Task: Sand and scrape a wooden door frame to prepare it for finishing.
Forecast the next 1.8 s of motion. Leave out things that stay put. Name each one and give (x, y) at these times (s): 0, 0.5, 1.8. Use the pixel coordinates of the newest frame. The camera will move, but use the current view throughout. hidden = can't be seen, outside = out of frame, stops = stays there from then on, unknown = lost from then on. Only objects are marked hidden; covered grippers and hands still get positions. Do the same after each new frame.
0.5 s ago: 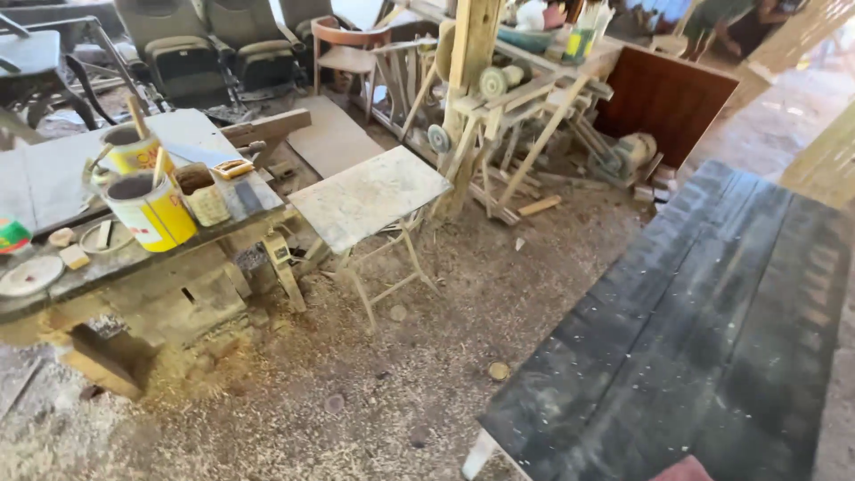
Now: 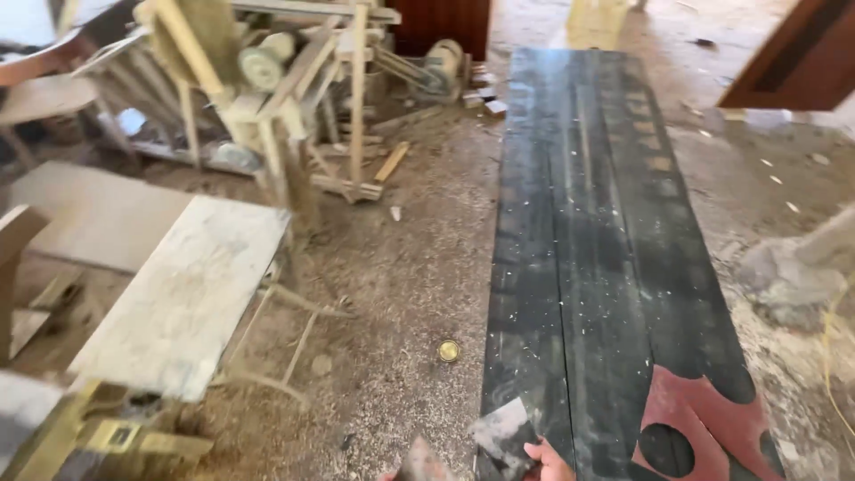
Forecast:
rusty metal scraper blade: hidden (494, 343) outside
dark metal scraper blade with whitish edge: (506, 436) hidden outside

